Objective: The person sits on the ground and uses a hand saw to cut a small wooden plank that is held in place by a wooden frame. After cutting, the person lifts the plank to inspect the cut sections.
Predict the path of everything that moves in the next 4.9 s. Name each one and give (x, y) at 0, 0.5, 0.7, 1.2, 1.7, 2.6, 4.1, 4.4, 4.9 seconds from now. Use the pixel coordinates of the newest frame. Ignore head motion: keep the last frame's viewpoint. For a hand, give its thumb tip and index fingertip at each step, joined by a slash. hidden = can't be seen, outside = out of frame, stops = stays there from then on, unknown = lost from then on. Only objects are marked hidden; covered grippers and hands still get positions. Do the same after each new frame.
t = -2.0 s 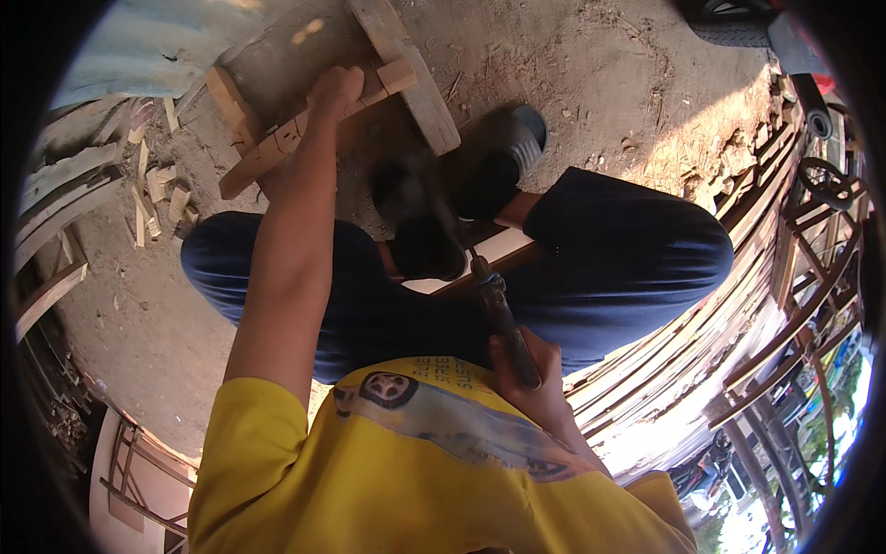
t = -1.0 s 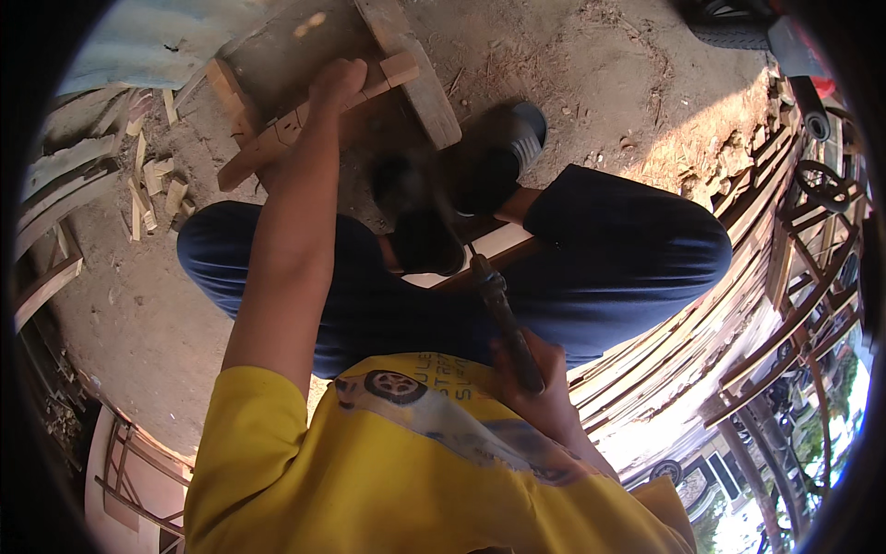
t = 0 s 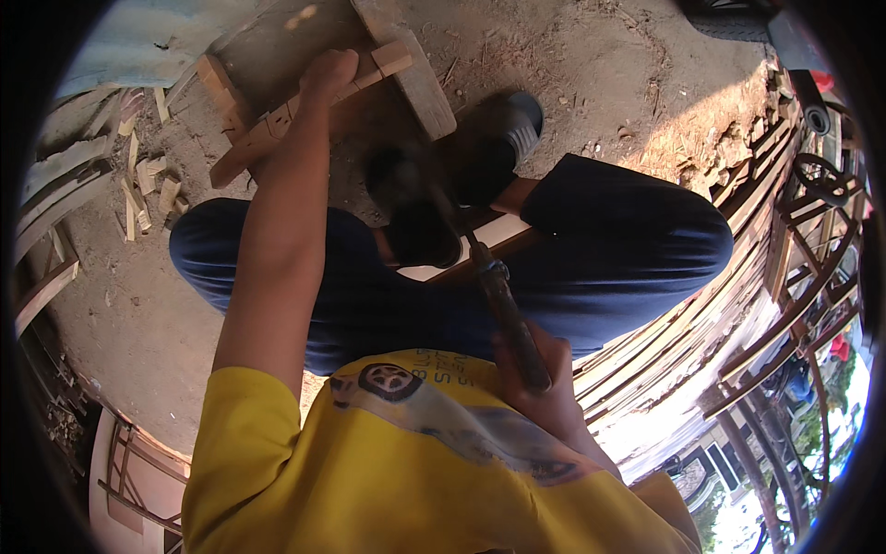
hand saw with dark handle: (462, 224) (438, 192) (450, 209) (445, 203) (472, 242) (447, 216) (486, 135) (461, 136) (422, 110)
left hand: (349, 55)/(342, 62) (351, 56)/(343, 63) (346, 55)/(339, 62) (350, 62)/(343, 64) (352, 58)/(344, 63) (356, 58)/(349, 62) (363, 86)/(352, 61) (369, 88)/(354, 66) (372, 76)/(352, 60)
right hand: (484, 320)/(483, 316) (477, 301)/(475, 297) (476, 302)/(476, 301) (474, 304)/(476, 311) (498, 342)/(501, 347) (475, 314)/(474, 311) (507, 230)/(511, 230) (488, 227)/(492, 230) (441, 181)/(448, 187)

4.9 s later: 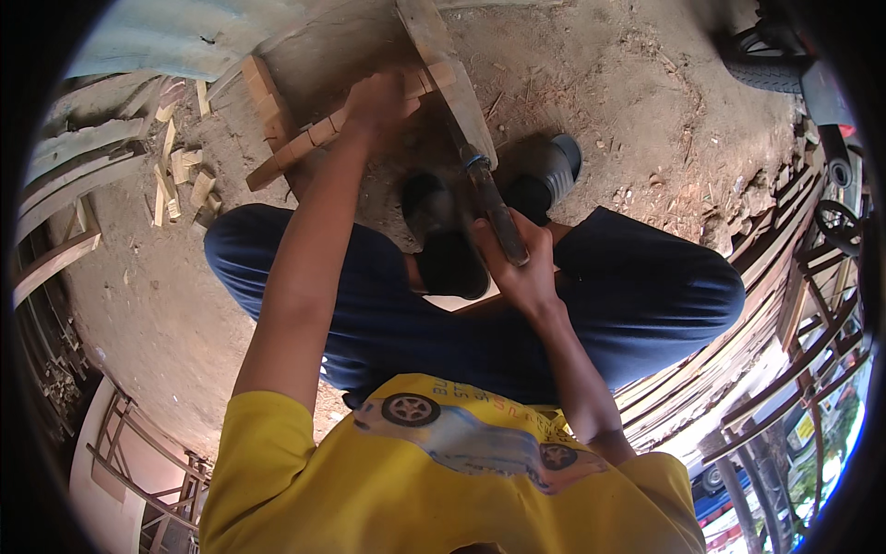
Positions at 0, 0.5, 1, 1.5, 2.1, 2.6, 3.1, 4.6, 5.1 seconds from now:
hand saw with dark handle: (467, 150) (468, 171) (471, 192) (472, 215) (460, 204) (470, 191) (475, 205) (469, 206) (465, 186)
right hand: (479, 223)/(484, 228) (475, 231)/(480, 240) (493, 291)/(499, 302) (495, 305)/(497, 313) (481, 303)/(488, 315) (496, 299)/(504, 312) (499, 309)/(503, 324) (496, 315)/(498, 317) (496, 307)/(500, 309)

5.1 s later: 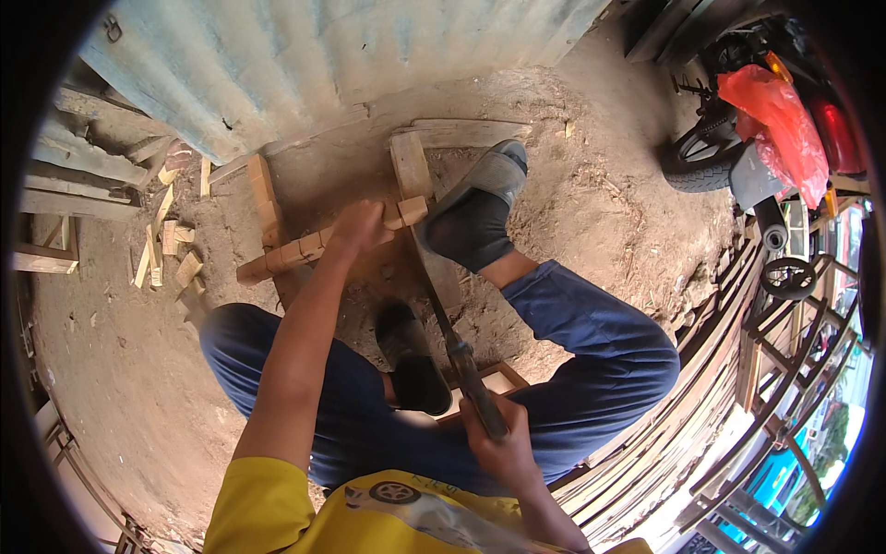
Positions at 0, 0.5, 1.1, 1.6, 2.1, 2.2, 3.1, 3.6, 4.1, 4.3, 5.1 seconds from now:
hand saw with dark handle: (443, 321) (454, 360) (445, 334) (465, 367) (448, 334) (467, 380) (452, 338) (465, 356) (453, 343) (453, 327) (454, 342)
right hand: (467, 418)/(470, 420) (466, 430)/(472, 440) (464, 416)/(464, 417) (479, 437)/(481, 443) (464, 413)/(464, 418) (479, 445)/(479, 451) (468, 414)/(468, 414) (478, 424)/(483, 433) (474, 420)/(476, 425) (478, 409)/(477, 410) (475, 429)/(477, 436)

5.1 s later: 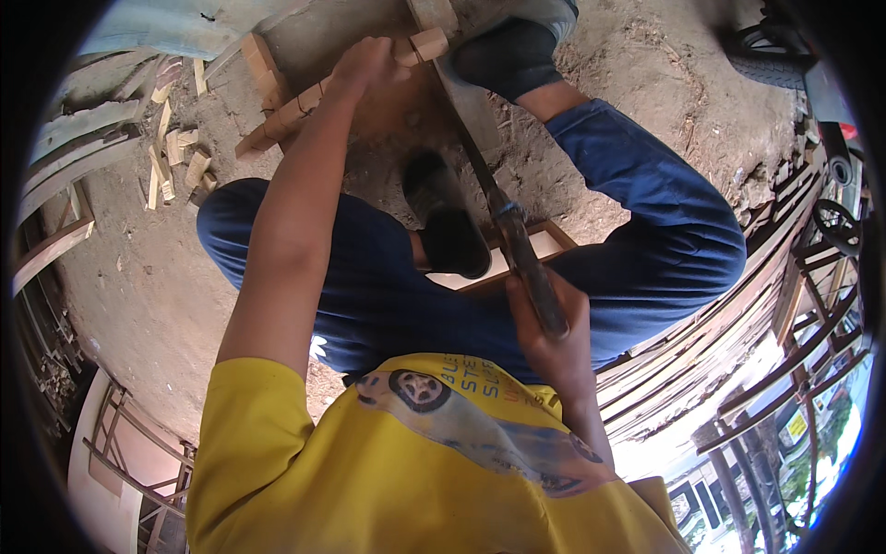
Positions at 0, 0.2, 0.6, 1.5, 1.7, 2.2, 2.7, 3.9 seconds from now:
hand saw with dark handle: (489, 183) (506, 210) (543, 250) (579, 121) (528, 112) (447, 101) (472, 171) (485, 206)
left hand: (401, 72)/(387, 56) (407, 70)/(389, 53) (401, 68)/(386, 50) (405, 66)/(393, 38) (404, 72)/(391, 48) (411, 70)/(397, 55) (409, 72)/(395, 52) (405, 65)/(388, 49)
right hand: (514, 297)/(517, 306) (525, 304)/(523, 310) (568, 364)/(569, 361) (589, 211)/(589, 219) (543, 206)/(544, 212) (466, 171)/(469, 179) (483, 248)/(490, 261) (500, 308)/(501, 307)

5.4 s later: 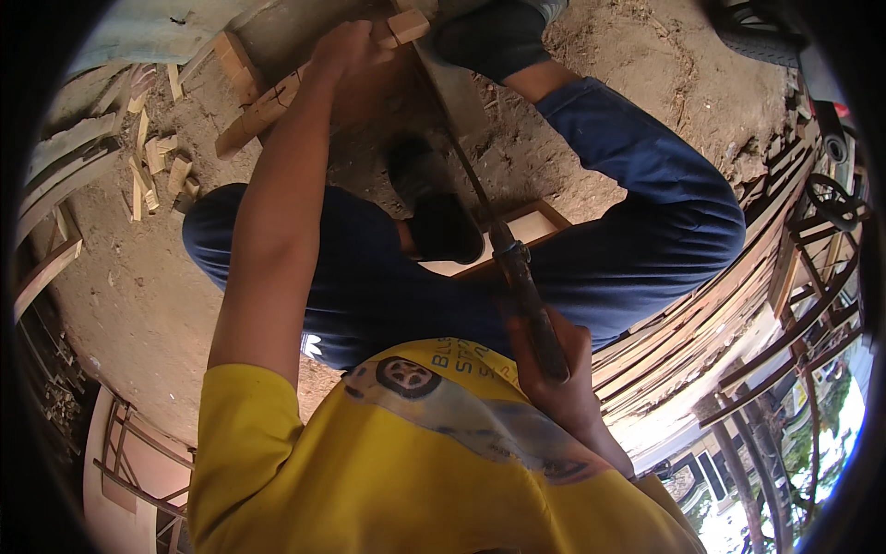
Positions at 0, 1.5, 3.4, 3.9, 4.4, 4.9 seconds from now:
hand saw with dark handle: (490, 216) (462, 156) (456, 164) (482, 217) (457, 149) (488, 212)
right hand: (507, 303)/(508, 312) (501, 278)/(500, 275) (495, 289)/(493, 288) (502, 308)/(504, 309) (495, 261)/(495, 270) (515, 311)/(523, 318)

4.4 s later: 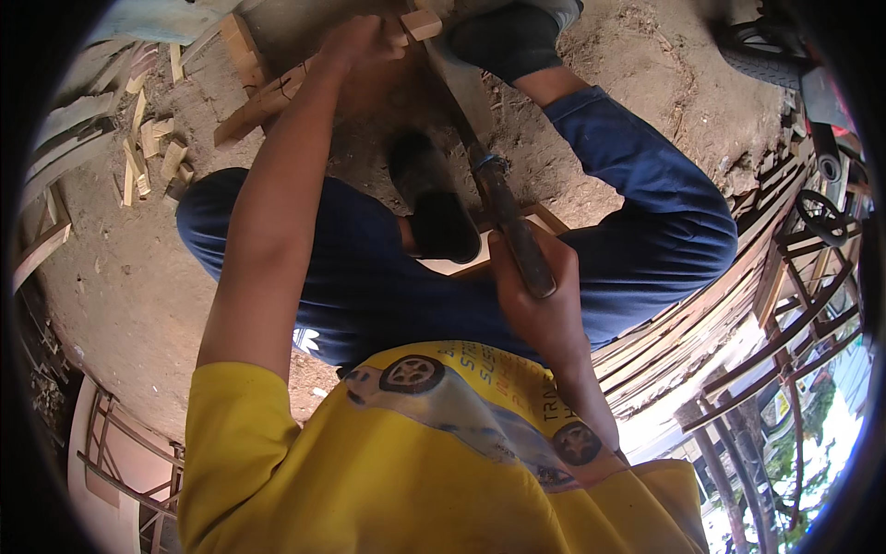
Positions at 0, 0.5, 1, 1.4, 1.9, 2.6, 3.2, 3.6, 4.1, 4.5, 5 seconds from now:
hand saw with dark handle: (475, 150) (531, 206) (506, 146) (544, 213) (634, 234) (617, 321) (633, 256) (639, 221) (605, 311) (600, 324) (600, 324)
small wooden plank with saw cuts: (325, 71) (329, 71) (325, 71) (333, 66) (334, 59) (322, 51) (335, 46) (336, 24) (366, 49) (436, 65) (538, 108)
left hand: (397, 53)/(376, 33) (400, 48)/(386, 33) (393, 41)/(385, 27) (406, 45)/(390, 28) (395, 49)/(379, 16) (345, 59)/(337, 34) (357, 56)/(343, 31) (365, 28)/(350, 6) (412, 54)/(393, 18) (470, 79)/(467, 44) (557, 126)/(557, 91)
right hand: (506, 263)/(505, 271) (524, 312)/(530, 319) (522, 276)/(520, 263) (544, 323)/(542, 326) (624, 404)/(628, 393) (602, 359)/(599, 362) (595, 371)/(603, 365) (588, 357)/(598, 347) (598, 341)/(597, 338) (655, 322)/(658, 324) (656, 294)/(666, 296)

